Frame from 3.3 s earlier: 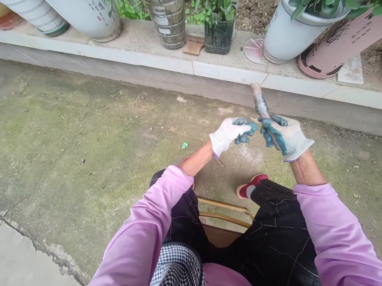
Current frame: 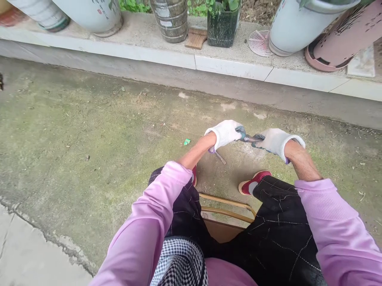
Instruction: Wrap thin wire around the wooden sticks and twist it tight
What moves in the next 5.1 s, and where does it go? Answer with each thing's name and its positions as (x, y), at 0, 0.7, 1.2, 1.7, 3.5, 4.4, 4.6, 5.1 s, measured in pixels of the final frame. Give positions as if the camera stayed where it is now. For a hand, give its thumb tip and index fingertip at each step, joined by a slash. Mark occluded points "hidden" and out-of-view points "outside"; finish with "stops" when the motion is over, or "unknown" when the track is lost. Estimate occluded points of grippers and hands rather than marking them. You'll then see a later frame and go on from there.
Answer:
thick wooden stick with wire coil: hidden (262, 116) (247, 148) (253, 130) (253, 130) (251, 117) (255, 112) (255, 131)
thin wooden stick with wire: (218, 156) (221, 153) (221, 151) (224, 149) hidden (228, 150) (228, 150) (223, 148)
left hand: (238, 137)/(241, 140) (239, 138)/(246, 139) (235, 135)/(239, 136) (241, 136)/(243, 138) (244, 136)/(247, 138) (248, 124)/(245, 116) (249, 122)/(247, 118) (237, 132)/(238, 133)

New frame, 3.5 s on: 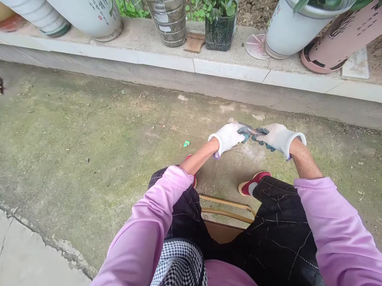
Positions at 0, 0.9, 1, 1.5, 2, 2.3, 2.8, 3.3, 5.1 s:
thick wooden stick with wire coil: (251, 131) (249, 118) (253, 113) (252, 132) (250, 130) (254, 118) (245, 146) (246, 135) (251, 125)
thin wooden stick with wire: hidden (227, 151) (227, 151) (223, 149) (216, 152) (212, 153) hidden hidden (209, 156)
left hand: (243, 137)/(246, 139) (246, 125)/(243, 118) (248, 123)/(245, 120) (236, 134)/(237, 134) (238, 134)/(238, 138) (242, 132)/(246, 132) (233, 137)/(238, 138) (237, 139)/(240, 141) (239, 133)/(243, 134)
right hand: (250, 137)/(256, 141) (249, 123)/(251, 123) (252, 118)/(255, 120) (254, 138)/(261, 144) (246, 137)/(259, 140) (251, 121)/(255, 128) (249, 155)/(251, 154) (251, 140)/(259, 143) (250, 129)/(260, 137)

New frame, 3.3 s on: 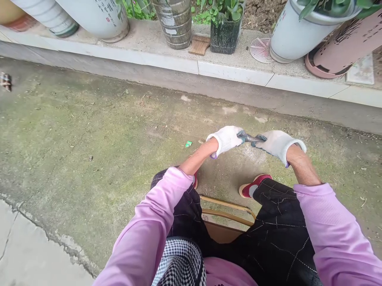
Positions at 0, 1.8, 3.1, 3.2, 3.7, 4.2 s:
thick wooden stick with wire coil: (248, 138) (254, 128) (254, 130) (254, 127) (253, 125) (260, 118)
left hand: (240, 142)/(243, 143) (242, 136)/(246, 137) (243, 137)/(245, 138) (244, 137)/(248, 137) (253, 128)/(251, 125) (254, 134)/(253, 133)
right hand: (253, 143)/(261, 146) (253, 132)/(262, 140) (248, 133)/(259, 142) (249, 131)/(259, 139) (248, 135)/(254, 138) (258, 124)/(261, 129)

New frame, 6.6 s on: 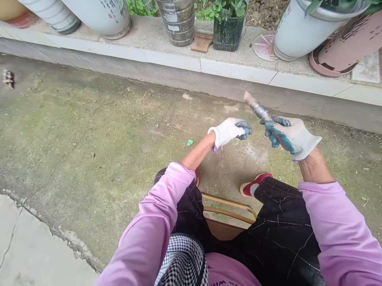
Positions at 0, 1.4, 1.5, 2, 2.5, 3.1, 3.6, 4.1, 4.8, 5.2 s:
thick wooden stick with wire coil: (264, 117) (257, 129) (260, 122) (252, 143) (260, 132) (270, 116) (247, 150) (255, 137) (270, 114) (268, 121)
thin wooden stick with wire: (222, 150) (227, 147) (228, 146) (226, 149) (232, 147) (240, 145) (224, 134) (233, 156) (243, 145) (243, 145)
left hand: (248, 134)/(251, 134) (244, 136)/(245, 139) (245, 134)/(250, 135) (239, 136)/(245, 137) (242, 136)/(243, 139) (244, 137)/(247, 138) (235, 134)/(239, 136) (243, 142)/(247, 143) (259, 130)/(255, 132) (245, 134)/(246, 135)
right hand: (258, 124)/(266, 127) (253, 138)/(261, 141) (255, 128)/(259, 130) (253, 153)/(249, 149) unknown

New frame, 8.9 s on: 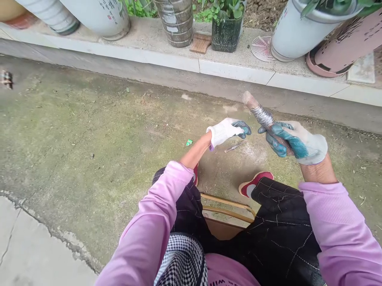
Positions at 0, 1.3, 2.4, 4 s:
thick wooden stick with wire coil: (267, 122) (252, 146) (255, 122) (256, 129)
thin wooden stick with wire: (235, 147) hidden (219, 156) (214, 156)
right hand: (265, 131)/(264, 136) (255, 156)/(257, 155) (247, 127)/(256, 131) (252, 134)/(261, 140)

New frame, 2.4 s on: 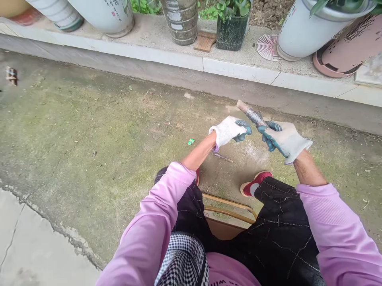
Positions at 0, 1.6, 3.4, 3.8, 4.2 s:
thick wooden stick with wire coil: (260, 122) (260, 129) (251, 150) (261, 131) (270, 126)
left hand: (252, 132)/(251, 133) (250, 134)/(252, 135) (242, 138)/(247, 138) (247, 135)/(250, 138) (249, 138)/(252, 139)
right hand: (251, 127)/(260, 131) (255, 135)/(264, 141) (253, 158)/(255, 153) (257, 142)/(266, 143) (265, 142)/(268, 139)

